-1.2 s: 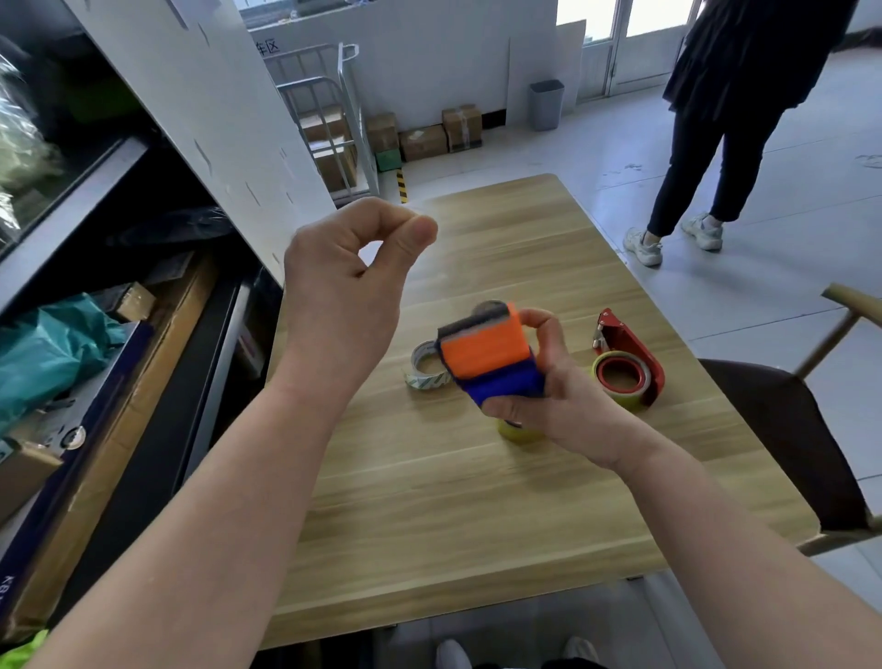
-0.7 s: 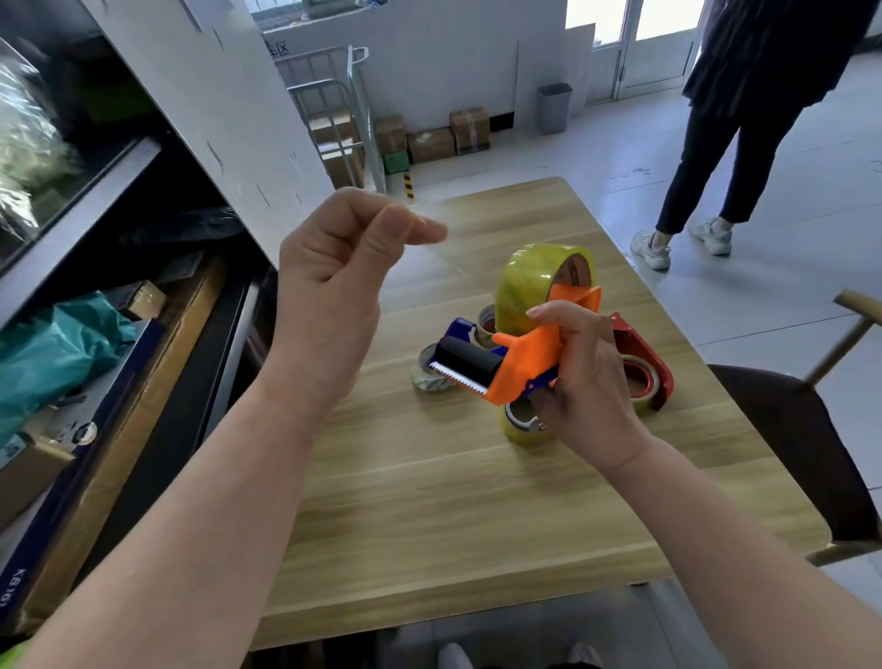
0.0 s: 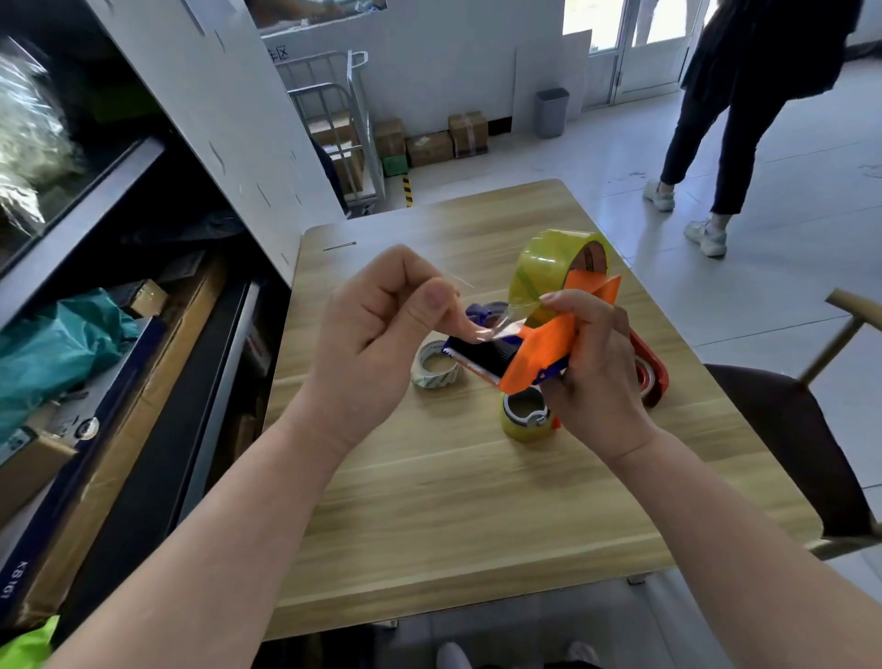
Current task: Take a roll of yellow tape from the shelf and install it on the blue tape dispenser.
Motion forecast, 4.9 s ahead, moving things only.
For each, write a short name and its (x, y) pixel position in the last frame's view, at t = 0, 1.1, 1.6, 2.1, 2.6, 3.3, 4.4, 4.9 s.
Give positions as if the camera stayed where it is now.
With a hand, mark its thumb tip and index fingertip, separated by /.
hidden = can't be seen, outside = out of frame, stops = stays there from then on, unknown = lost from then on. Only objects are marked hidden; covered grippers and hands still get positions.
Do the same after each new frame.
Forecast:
blue and orange tape dispenser with yellow tape: (537, 320) (519, 316) (505, 331) (513, 328) (500, 354) (523, 333) (510, 314) (512, 307)
left hand: (438, 278)/(448, 299) (461, 255)/(477, 268) (448, 214)/(452, 223) (484, 251)/(473, 253) (387, 215)/(394, 230) (478, 296)/(481, 300) (488, 281)/(487, 288) (499, 265)/(496, 274)
right hand: (541, 362)/(546, 297) (506, 357)/(540, 292) (490, 367)/(506, 299) (491, 345)/(496, 306) (493, 385)/(480, 339) (517, 285)/(479, 313) (497, 297)/(489, 300) (492, 303)/(490, 288)

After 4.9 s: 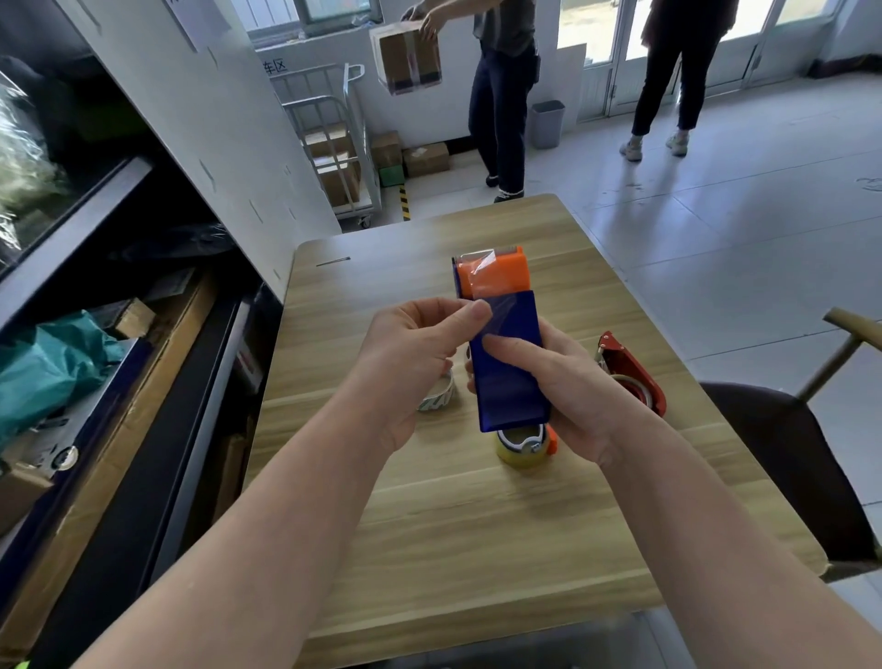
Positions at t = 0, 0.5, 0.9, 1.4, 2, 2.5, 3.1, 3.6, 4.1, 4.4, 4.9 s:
blue and orange tape dispenser with yellow tape: (502, 345) (502, 342) (497, 347) (523, 350) (564, 356) (597, 364) (442, 465) (411, 460) (422, 473) stops
single empty tape core: (440, 390) (440, 390) (440, 390) (440, 390) (440, 390) (440, 390) (440, 390) (440, 390) (434, 383) (434, 386) (485, 331)
stack of two empty tape cores: hidden hidden hidden (487, 351) (487, 351) (487, 351) (487, 351) (487, 351) (487, 351) (486, 346) (487, 333)
left hand: (487, 303)/(484, 311) (492, 309)/(483, 320) (491, 316)/(451, 335) (470, 328)/(459, 345) (481, 346)/(487, 335) (407, 358)/(417, 345) (354, 418)/(355, 409) (344, 410)/(343, 403) (417, 387)/(430, 372) (420, 389)/(425, 390) (488, 334)/(472, 308)
right hand: (480, 342)/(479, 322) (506, 297)/(478, 322) (496, 317)/(472, 321) (504, 396)/(498, 339) (545, 390)/(537, 347) (585, 407)/(610, 338) (461, 496)/(446, 419) (402, 484)/(417, 422) (491, 371)/(494, 345) (499, 362)/(496, 342) (502, 308)/(518, 329)

